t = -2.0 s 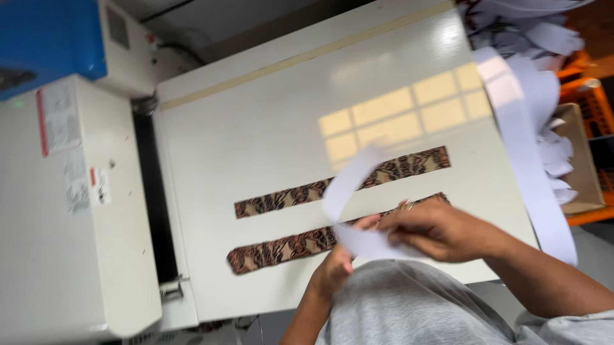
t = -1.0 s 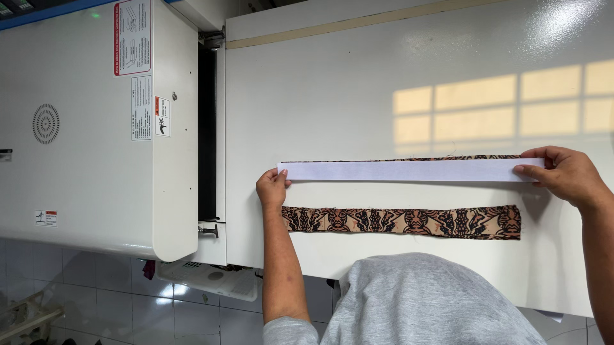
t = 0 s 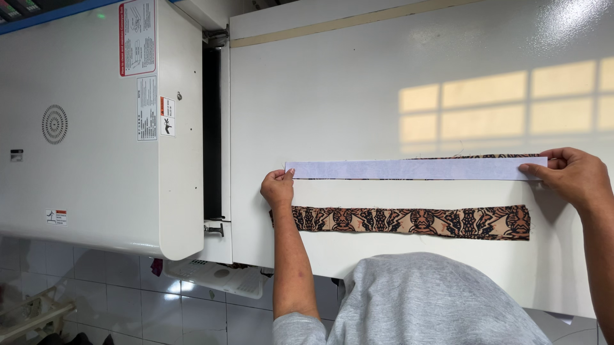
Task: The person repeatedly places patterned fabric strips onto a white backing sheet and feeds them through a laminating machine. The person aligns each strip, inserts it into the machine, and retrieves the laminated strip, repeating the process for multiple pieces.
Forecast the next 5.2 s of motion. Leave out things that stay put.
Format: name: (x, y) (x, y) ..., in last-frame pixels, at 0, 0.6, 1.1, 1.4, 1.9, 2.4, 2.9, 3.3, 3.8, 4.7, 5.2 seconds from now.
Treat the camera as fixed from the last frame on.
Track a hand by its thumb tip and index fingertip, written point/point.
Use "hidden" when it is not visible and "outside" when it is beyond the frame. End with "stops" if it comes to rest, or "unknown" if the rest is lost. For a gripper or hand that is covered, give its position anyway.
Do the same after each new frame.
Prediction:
white backing strip: (415, 170) (421, 169) (413, 168) (391, 169) (319, 163) (295, 157) (281, 153) (272, 154) (277, 158) (267, 156) (264, 157)
patterned fabric strip: (414, 165) (414, 165) (419, 164) (394, 165) (316, 160) (292, 155) (280, 152) (269, 150) (273, 154) (265, 152) (263, 154)
left hand: (292, 170)/(286, 174) (327, 176)/(307, 166) (346, 182)/(319, 170) (331, 176)/(304, 166) (272, 163)/(248, 163) (250, 160)/(229, 164) (282, 171)/(255, 171) (269, 178)/(271, 179) (242, 167)/(244, 169) (240, 168)/(240, 171) (249, 170)/(245, 175)
right hand: (526, 171)/(545, 165) (532, 169)/(547, 159) (522, 175)/(537, 152) (496, 184)/(506, 178) (418, 177)/(425, 172) (385, 162)/(392, 159) (370, 157)/(377, 157) (359, 157)/(366, 156) (350, 161)/(356, 158) (335, 160)/(342, 161) (328, 162)/(335, 162)

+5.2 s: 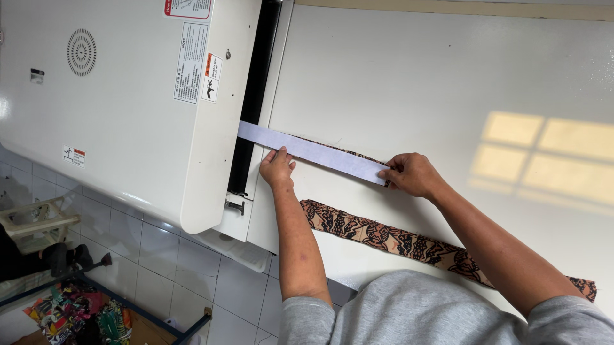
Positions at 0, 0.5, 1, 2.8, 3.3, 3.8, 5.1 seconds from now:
white backing strip: (312, 151) (308, 149) (307, 148) (269, 175) stops
patterned fabric strip: (313, 149) (310, 147) (310, 146) (274, 173) stops
patterned fabric strip: (441, 253) (441, 253) (441, 253) (414, 268) (429, 299) (446, 262) (477, 226)
left hand: (283, 149)/(276, 151) (305, 149)/(276, 143) (339, 162)/(313, 147) (307, 238)/(307, 234) (324, 264)/(320, 252) (309, 220)/(302, 211) (351, 227)/(329, 208)
right hand: (380, 174)/(386, 174) (374, 171)/(380, 170) (369, 167)/(379, 156) (534, 232)/(545, 228) (515, 266)/(522, 250) (547, 296)/(547, 295) outside

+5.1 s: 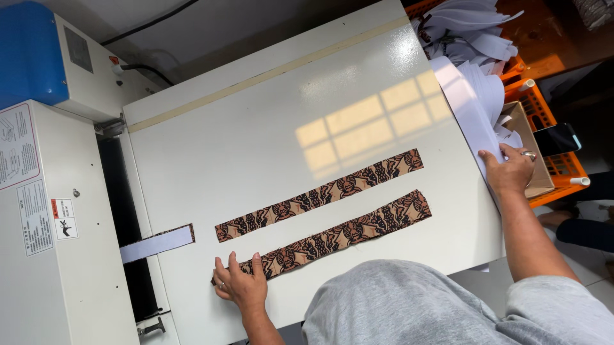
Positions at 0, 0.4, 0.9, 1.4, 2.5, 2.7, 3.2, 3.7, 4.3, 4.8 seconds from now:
patterned fabric strip: (321, 196) (321, 196) (321, 196) (321, 196) (321, 196) (321, 196) (321, 196) (321, 196) (315, 193) (274, 198)
white backing strip: hidden (487, 149) (321, 263) (334, 213) (329, 194) (330, 195) (324, 196) (323, 194) (316, 196) (276, 198)
left hand: (256, 258)/(233, 256) (258, 259)/(237, 257) (293, 258)/(309, 238) (212, 251)/(213, 248) (221, 235)/(217, 241) (223, 236)/(217, 240) (252, 227)/(232, 227) (258, 224)/(234, 224) (267, 220)/(238, 218) (221, 221)/(194, 228)
right hand: (479, 156)/(500, 150) (500, 144)/(504, 146) (372, 269)/(362, 258) (407, 195)/(411, 193) (404, 167)/(414, 162) (405, 168)/(415, 160) (404, 166)/(411, 156) (407, 159)/(416, 149) (400, 173)/(407, 165) (351, 167)/(355, 158)

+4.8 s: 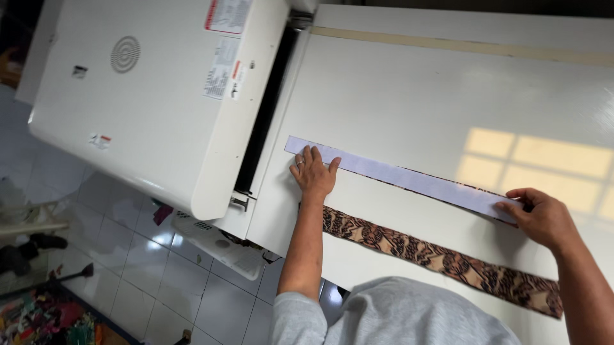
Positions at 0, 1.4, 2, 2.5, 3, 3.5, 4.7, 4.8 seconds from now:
patterned fabric strip: (398, 176) (346, 124) (330, 141) stops
white backing strip: (398, 177) (345, 123) (328, 141) stops
patterned fabric strip: (434, 257) (434, 257) (434, 257) (434, 257) (434, 257) (434, 257) (447, 219) (448, 219)
left hand: (338, 160)/(312, 148) (343, 147)/(314, 135) (342, 194)/(312, 176) (304, 216)/(294, 219) (297, 219)/(296, 215) (345, 237)/(348, 238) (361, 203)/(337, 181) (360, 203)/(336, 181)
right hand: (500, 207)/(509, 201) (424, 154)/(435, 146) (429, 164)/(442, 156) (536, 243)/(546, 242) (529, 243)/(537, 243) (459, 249)/(464, 234) (513, 263)/(550, 243) (512, 264)/(551, 245)

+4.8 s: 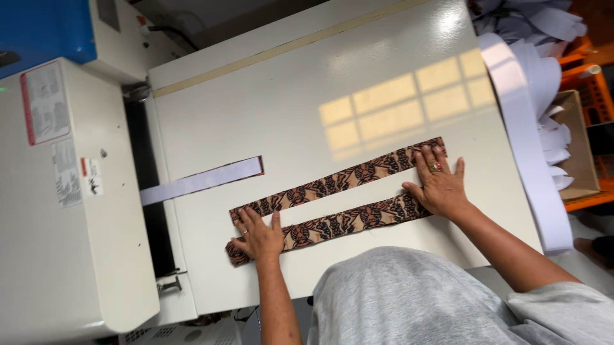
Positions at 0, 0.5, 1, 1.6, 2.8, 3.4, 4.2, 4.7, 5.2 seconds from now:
patterned fabric strip: (339, 181) (336, 180) (336, 180) (336, 180) (336, 180) (336, 180) (336, 180) (336, 180) (323, 182)
white backing strip: hidden hidden (522, 144) (469, 128) (342, 181) (342, 181) (338, 182) (336, 180) (323, 182)
left hand: (276, 213)/(247, 209) (271, 232)/(244, 226) (270, 235)/(246, 229) (310, 229)/(297, 216) (231, 219)/(231, 221) (237, 220)/(232, 224) (258, 215)/(248, 212) (276, 207)/(256, 205) (283, 204)/(258, 202)
right hand: (405, 183)/(418, 152) (513, 149)/(537, 143) (540, 137)/(542, 136) (486, 131)/(480, 131) (426, 153)/(431, 151) (422, 154)/(432, 149) (421, 156)/(432, 145) (424, 150)/(432, 146) (410, 165)/(413, 153)

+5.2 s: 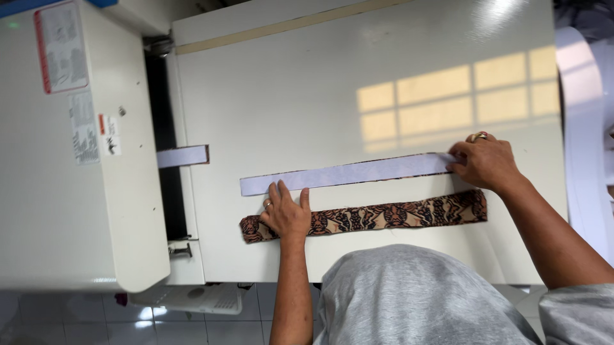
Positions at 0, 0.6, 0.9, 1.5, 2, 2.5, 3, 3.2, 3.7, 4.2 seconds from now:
patterned fabric strip: (353, 173) (286, 176) (269, 175) (253, 172) (240, 171) (237, 171) (229, 184) stops
white backing strip: (352, 172) (281, 174) (265, 172) (250, 170) (238, 170) (235, 171) (226, 184) stops
left hand: (306, 190)/(280, 183) (242, 182)/(218, 183) (227, 179)/(204, 183) (217, 180)/(193, 185) (237, 189)/(213, 192) (275, 180)/(246, 173) (263, 216)/(238, 217) (255, 232)/(244, 238) (247, 241)/(250, 245) (249, 245)/(246, 240)
right hand: (449, 168)/(454, 155) (379, 163)/(384, 157) (358, 161)/(364, 155) (338, 158)/(344, 154) (328, 161)/(330, 154) (321, 163)/(327, 146) (402, 155)/(414, 152) (459, 157)/(472, 158) stops

